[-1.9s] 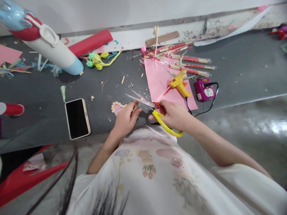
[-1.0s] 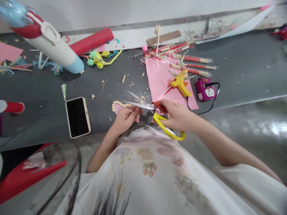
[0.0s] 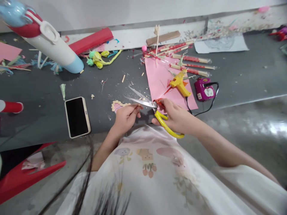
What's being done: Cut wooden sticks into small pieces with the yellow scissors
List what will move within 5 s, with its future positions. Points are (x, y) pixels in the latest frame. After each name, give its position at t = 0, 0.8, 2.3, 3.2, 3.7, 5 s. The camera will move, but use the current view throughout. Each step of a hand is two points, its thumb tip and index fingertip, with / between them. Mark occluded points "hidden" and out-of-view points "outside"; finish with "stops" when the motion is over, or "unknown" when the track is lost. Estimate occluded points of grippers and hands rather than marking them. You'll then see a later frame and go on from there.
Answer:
scissors with yellow and red handles: (155, 107) (156, 110) (156, 111) (155, 108) (155, 110) (152, 113)
thin wooden stick: (135, 109) (136, 112) (137, 113) (135, 111) (133, 123) (137, 112)
left hand: (138, 107)/(142, 112) (141, 108)/(144, 115) (142, 109)/(143, 120) (141, 107)/(144, 113) (142, 109)/(146, 115) (140, 109)/(141, 117)
right hand: (151, 120)/(156, 106) (152, 121)/(158, 110) (152, 119)/(160, 110) (151, 119)/(157, 107) (156, 122)/(157, 108) (150, 127)/(153, 111)

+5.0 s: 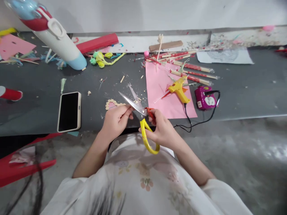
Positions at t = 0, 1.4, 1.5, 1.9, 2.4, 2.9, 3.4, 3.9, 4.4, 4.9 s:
scissors with yellow and red handles: (144, 115) (150, 115) (150, 114) (151, 115) (151, 115) (151, 114) (152, 114) stops
thin wooden stick: (127, 112) (133, 114) (133, 113) (134, 116) (134, 115) (133, 116) (134, 114) stops
left hand: (131, 109)/(132, 117) (136, 111)/(137, 118) (137, 111)/(137, 118) (139, 112)/(141, 118) (139, 111)/(140, 119) (137, 112)/(139, 113) (140, 111)/(140, 120) (139, 111)/(139, 120) (138, 112)/(140, 112) (140, 111)/(140, 119)
right hand: (140, 130)/(146, 113) (150, 125)/(155, 120) (149, 125)/(154, 116) (149, 130)/(152, 113) (151, 126)/(157, 120) (150, 124)/(155, 115) (150, 129)/(154, 112) (151, 126)/(160, 120) (151, 125)/(157, 116) (151, 129)/(156, 114)

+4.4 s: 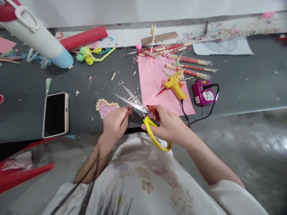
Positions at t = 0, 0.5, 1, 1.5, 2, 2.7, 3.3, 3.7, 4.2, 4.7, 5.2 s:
left hand: (129, 112)/(132, 112) (131, 112)/(132, 120) (129, 112)/(131, 120) (130, 112)/(134, 117) (129, 114)/(134, 118) (127, 113)/(131, 113) (128, 112)/(130, 121) (128, 113)/(130, 120) (127, 113)/(129, 120) (128, 112)/(131, 116) (128, 112)/(134, 119)
right hand: (144, 125)/(151, 115) (143, 130)/(150, 113) (145, 127)/(156, 120) (143, 136)/(149, 113) (142, 135)/(148, 114) (142, 126)/(151, 117) (141, 134)/(148, 114) (142, 132)/(147, 114) (141, 127)/(151, 118) (141, 126)/(150, 117) (142, 133)/(147, 113)

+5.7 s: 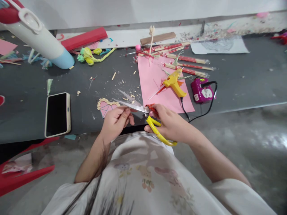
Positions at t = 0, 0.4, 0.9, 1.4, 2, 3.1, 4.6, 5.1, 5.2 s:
left hand: (131, 108)/(133, 118) (131, 109)/(132, 120) (130, 109)/(131, 119) (129, 108)/(130, 118) (129, 111)/(128, 124) (130, 111)/(132, 119) (129, 111)/(131, 114) stops
right hand: (144, 128)/(148, 111) (145, 127)/(149, 112) (147, 126)/(151, 117) (146, 128)/(153, 121) (143, 130)/(146, 115) (141, 129)/(145, 111) (142, 126)/(146, 115) stops

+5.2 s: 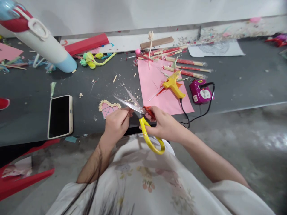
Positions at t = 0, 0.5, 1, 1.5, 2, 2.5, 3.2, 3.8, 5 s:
scissors with yellow and red handles: (143, 113) (143, 113) (143, 111) (143, 102) (146, 97) (148, 98) (145, 102) (145, 107) (130, 90)
thin wooden stick: (126, 117) (125, 116) (125, 112) (123, 104) (125, 101) (125, 101) (123, 103) (123, 109) (117, 93)
left hand: (129, 113)/(132, 116) (131, 112)/(132, 119) (132, 108)/(131, 114) (134, 97)/(133, 103) (137, 95)/(136, 100) (138, 95)/(137, 100) (134, 96)/(134, 99) (134, 101)/(137, 111) (125, 88)/(122, 98)
right hand: (142, 127)/(146, 115) (141, 128)/(146, 115) (142, 124)/(150, 120) (143, 112)/(147, 114) (146, 108)/(152, 111) (150, 107)/(154, 111) (142, 113)/(149, 112) (144, 119)/(150, 111) (129, 99)/(133, 105)

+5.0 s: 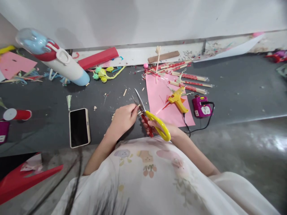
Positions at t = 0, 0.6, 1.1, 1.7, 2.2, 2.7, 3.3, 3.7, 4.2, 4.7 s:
thin wooden stick: (132, 112) (119, 118) (119, 117) (124, 113) (127, 113) stops
left hand: (139, 108)/(136, 115) (136, 107)/(133, 114) (137, 106)/(133, 113) (137, 106)/(133, 113) (136, 108)/(133, 115) (133, 111)/(133, 115) stops
right hand: (145, 122)/(145, 123) (142, 118)/(143, 123) (141, 117)/(143, 122) (144, 117)/(144, 120) (143, 123)/(145, 124) (143, 130)/(146, 116) stops

